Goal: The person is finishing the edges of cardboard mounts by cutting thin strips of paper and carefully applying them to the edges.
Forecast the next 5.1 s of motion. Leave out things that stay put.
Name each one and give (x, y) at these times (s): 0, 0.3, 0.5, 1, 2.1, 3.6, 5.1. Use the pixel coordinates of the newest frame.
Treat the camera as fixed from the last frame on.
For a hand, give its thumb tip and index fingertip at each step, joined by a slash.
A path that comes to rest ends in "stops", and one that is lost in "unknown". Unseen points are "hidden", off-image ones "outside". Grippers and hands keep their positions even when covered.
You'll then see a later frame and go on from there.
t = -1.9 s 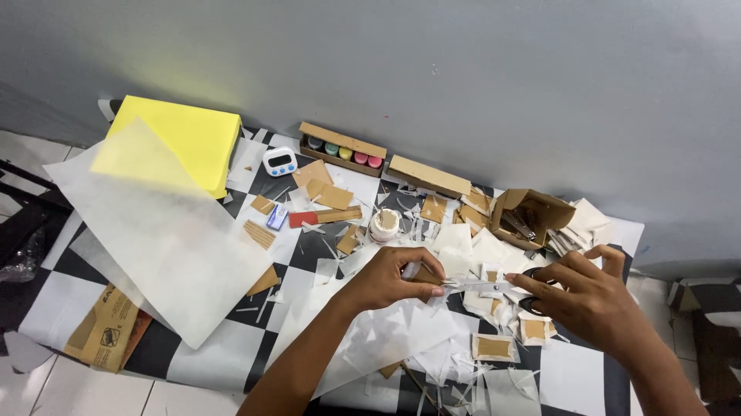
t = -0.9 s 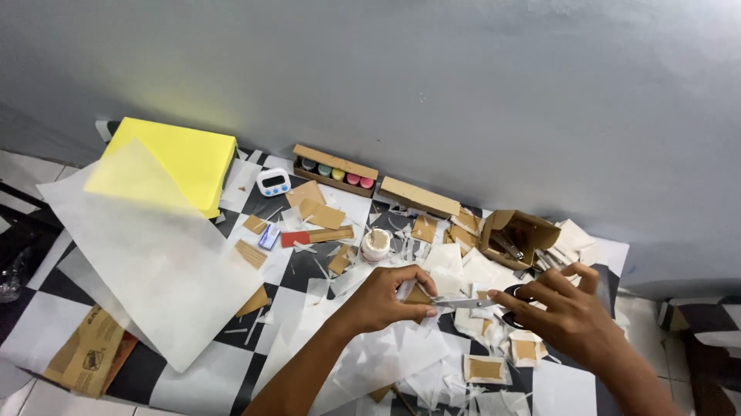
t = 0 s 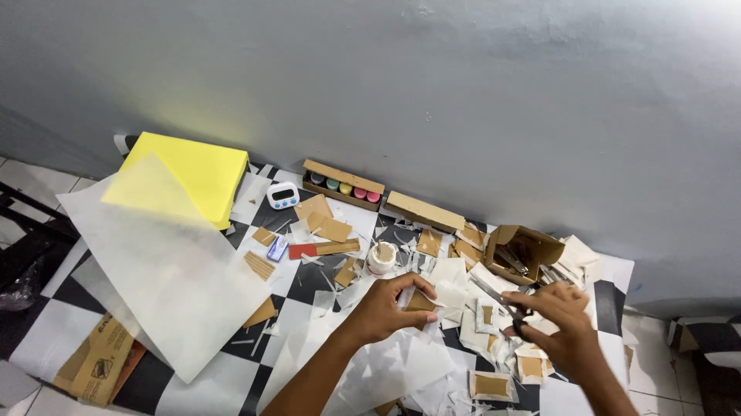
black-handled scissors: (505, 303) (477, 304) (472, 296) (471, 306) (491, 346) (484, 350) (456, 353)
cardboard mount with white paper edges: (420, 303) (427, 307) (427, 307) (427, 305) (442, 308) (440, 314) (430, 308)
left hand: (436, 319)/(431, 301) (445, 323)/(438, 308) (445, 323)/(440, 310) (442, 320)/(443, 306) (459, 324)/(456, 286) (458, 332)/(455, 294) (442, 322)/(441, 285)
right hand: (510, 335)/(510, 296) (457, 325)/(467, 296) (449, 319)/(459, 295) (452, 323)/(462, 296) (491, 391)/(489, 342) (478, 393)/(481, 346) (447, 366)/(457, 345)

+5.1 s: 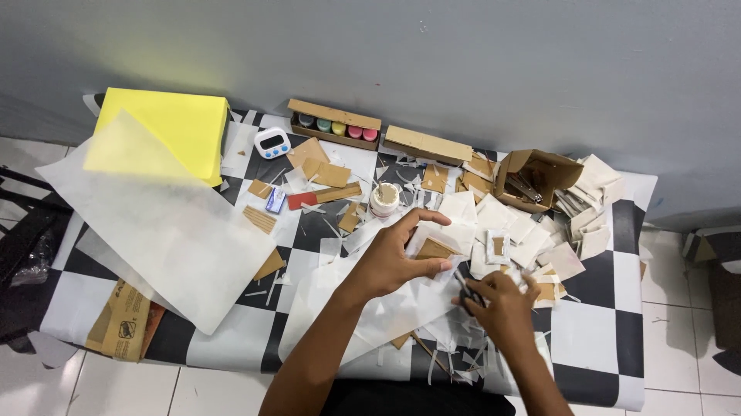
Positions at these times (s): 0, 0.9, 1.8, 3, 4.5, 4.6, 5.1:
cardboard mount with white paper edges: (435, 252) (437, 267) (434, 256) (435, 263) (437, 280) stops
left hand: (449, 266)/(446, 227) (450, 279)/(453, 251) (432, 245)/(430, 237) (437, 268)/(436, 251) (449, 299)/(449, 272) (447, 301)/(450, 274) (447, 308)/(451, 278)
right hand: (459, 302)/(468, 282) (450, 280)/(454, 275) (443, 275)/(457, 260) (447, 281)/(455, 259) (465, 281)/(460, 277) (465, 281)/(461, 278) (460, 296)/(457, 290)

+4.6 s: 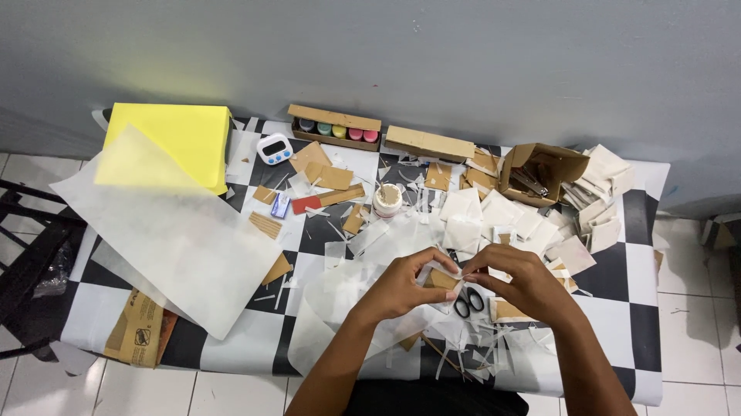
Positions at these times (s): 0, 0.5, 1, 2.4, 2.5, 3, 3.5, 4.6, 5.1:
black-handled scissors: (465, 295) (465, 295) (465, 295) (465, 282) (473, 282) (504, 274) (500, 278) (492, 272) (485, 269)
cardboard mount with white paper edges: (441, 280) (440, 284) (438, 288) (413, 271) (412, 271) (417, 271) (421, 276) (421, 271) (421, 266)
left hand: (452, 300)/(453, 273) (451, 306)/(455, 276) (450, 312)/(454, 282) (425, 289)/(424, 267) (425, 288)/(425, 268) (425, 292)/(431, 268) (431, 300)/(441, 275) (434, 296)/(442, 270) (434, 290)/(441, 266)
right hand: (469, 279)/(464, 276) (464, 294)/(460, 289) (464, 294)/(458, 292) (480, 301)/(470, 267) (491, 306)/(473, 273) (536, 285)/(518, 261) (536, 281)/(516, 259) (547, 261)/(511, 257) (528, 267)/(503, 255)

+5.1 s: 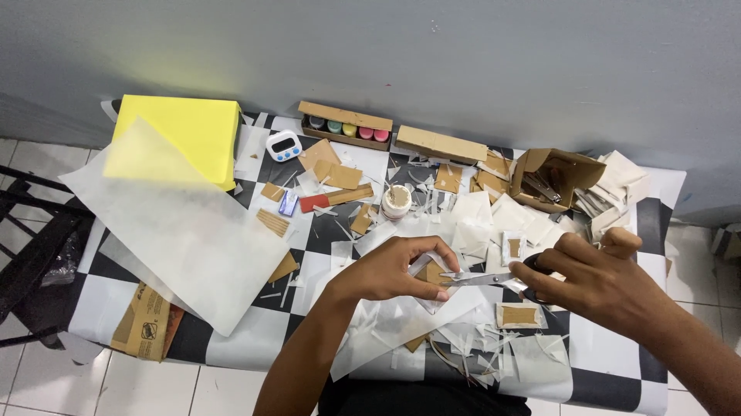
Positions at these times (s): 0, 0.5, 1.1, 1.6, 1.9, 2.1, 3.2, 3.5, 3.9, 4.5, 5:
black-handled scissors: (500, 278) (507, 268) (469, 285) (468, 303) stops
cardboard mount with white paper edges: (433, 273) (423, 260) (425, 264) (440, 272) (436, 271) (433, 274) (404, 242) (400, 243) (401, 241) (405, 242) (422, 235)
thin glue applicator stick: (393, 194) (393, 194) (393, 194) (393, 194) (393, 194) (393, 194) (393, 194) (390, 195) (393, 194) (421, 187) (463, 222)
left hand: (447, 298)/(454, 273) (434, 279)/(436, 257) (440, 274)/(435, 255) (456, 283)/(447, 250) (451, 285)/(441, 250) (437, 273)/(437, 256) (404, 241)/(397, 241) (399, 243)/(390, 245) (399, 242)/(389, 243) (400, 242)/(395, 238) (417, 235)/(411, 222)
right hand: (542, 276)/(517, 263) (538, 278)/(528, 259) (471, 318)/(474, 298) (459, 276)/(462, 275) (449, 275)/(455, 270) (448, 277)/(448, 265) (419, 228)/(420, 208) (396, 196)/(391, 186) (398, 197)/(399, 192) (435, 188)/(440, 181) (498, 223)/(506, 216)

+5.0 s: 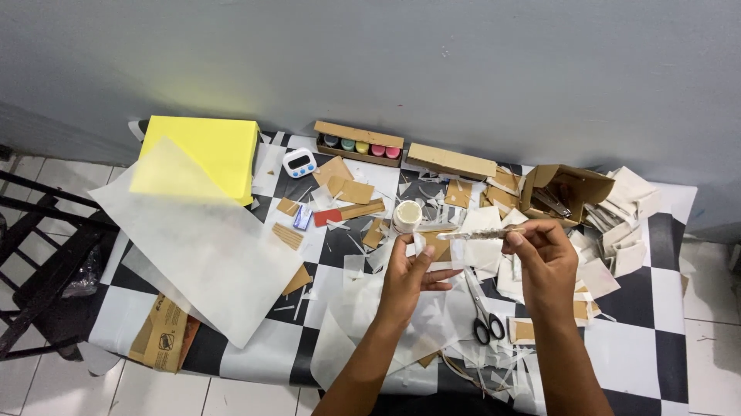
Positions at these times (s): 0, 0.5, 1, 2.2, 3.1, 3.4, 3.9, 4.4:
thin glue applicator stick: (477, 235) (474, 237) (472, 236) (490, 236) (492, 238) (488, 241) (477, 243) (480, 245)
right hand: (512, 235)/(519, 229) (504, 240)/(513, 236) (510, 241)/(519, 236) (523, 235)/(529, 236) (524, 240)/(537, 230) (524, 247)/(533, 242) (509, 257)/(511, 255) (515, 255)/(512, 261)

